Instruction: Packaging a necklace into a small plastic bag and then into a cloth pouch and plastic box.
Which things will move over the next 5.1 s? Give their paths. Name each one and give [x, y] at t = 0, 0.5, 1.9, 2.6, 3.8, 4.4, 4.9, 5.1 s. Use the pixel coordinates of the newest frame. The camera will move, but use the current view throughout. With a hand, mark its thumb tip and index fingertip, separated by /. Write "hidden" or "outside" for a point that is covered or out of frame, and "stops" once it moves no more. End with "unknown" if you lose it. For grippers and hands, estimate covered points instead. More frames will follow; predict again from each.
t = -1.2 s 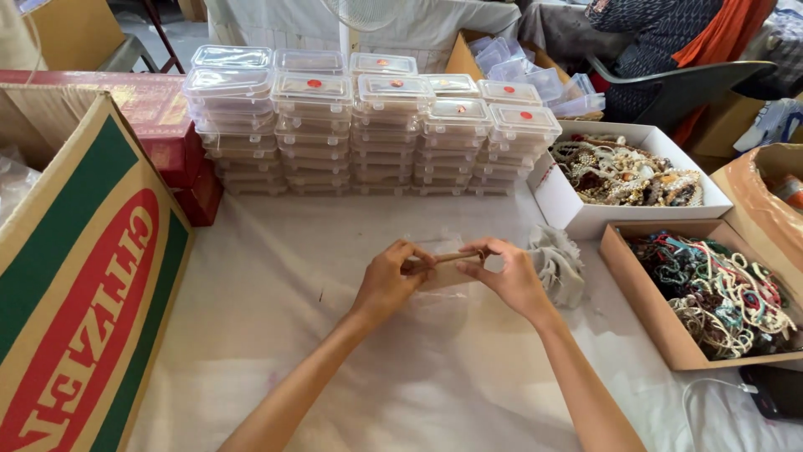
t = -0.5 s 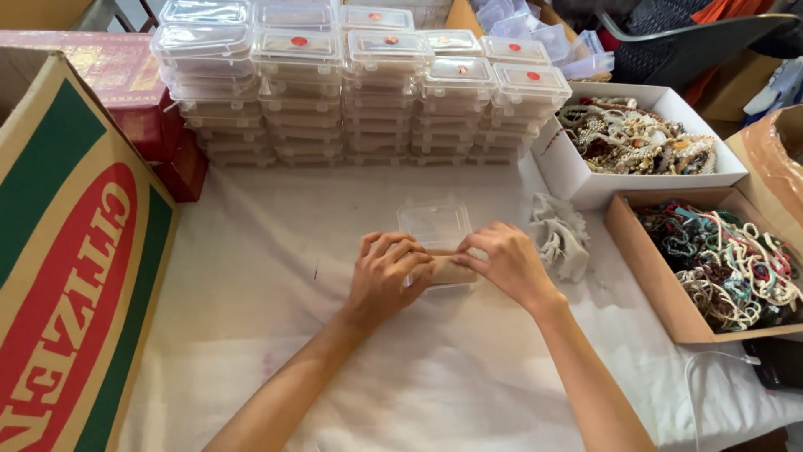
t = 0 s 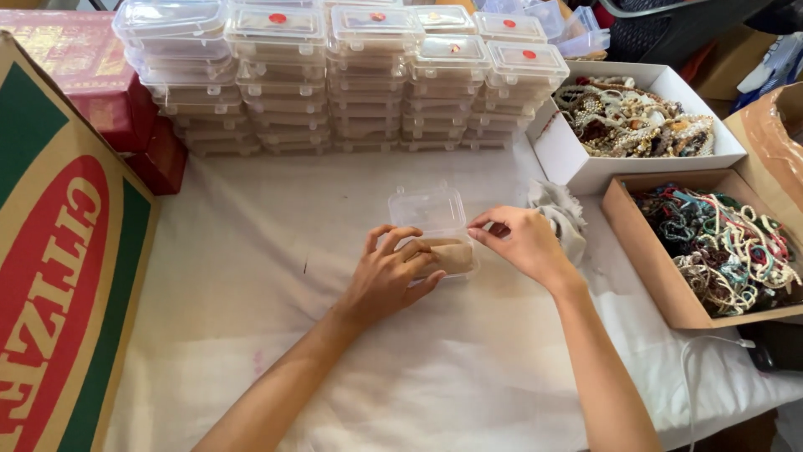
beige cloth pouch: [445, 257] [437, 259] [424, 263] [433, 257] [428, 257] hidden hidden hidden
left hand: [442, 274]/[432, 262] [371, 212]/[359, 196] [395, 233]/[383, 208] [389, 227]/[370, 195] [398, 240]/[402, 230] [427, 253]/[416, 221] [430, 254]/[418, 218] [430, 256]/[417, 227]
right hand: [470, 235]/[473, 228] [468, 216]/[471, 209] [422, 263]/[418, 249] [467, 235]/[466, 208] [451, 251]/[435, 238] [439, 257]/[439, 222] [448, 234]/[448, 220] [447, 234]/[448, 222]

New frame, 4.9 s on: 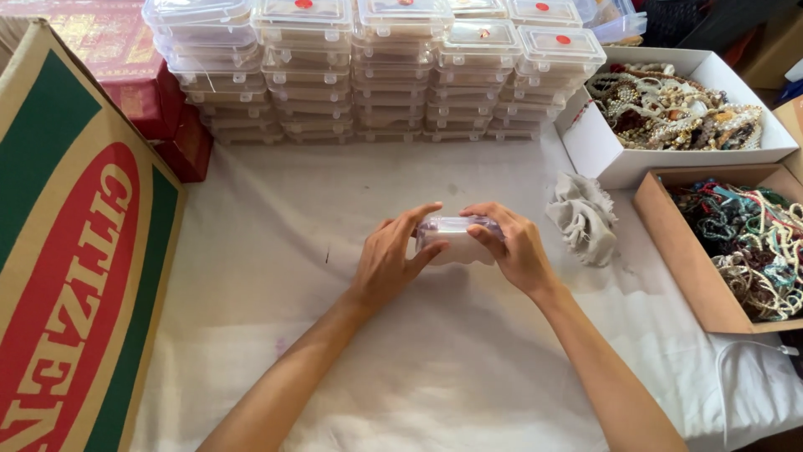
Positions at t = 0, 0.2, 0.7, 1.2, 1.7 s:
crumpled grey cloth: [582, 218] [582, 218] [582, 218] [582, 218] [565, 201]
left hand: [450, 248]/[438, 211] [449, 250]/[437, 219] [446, 247]/[437, 220] [450, 260]/[440, 209] [445, 264]/[425, 202]
right hand: [468, 228]/[468, 213] [467, 227]/[468, 215] [466, 228]/[470, 215] [457, 243]/[467, 222] [550, 215]/[552, 200]

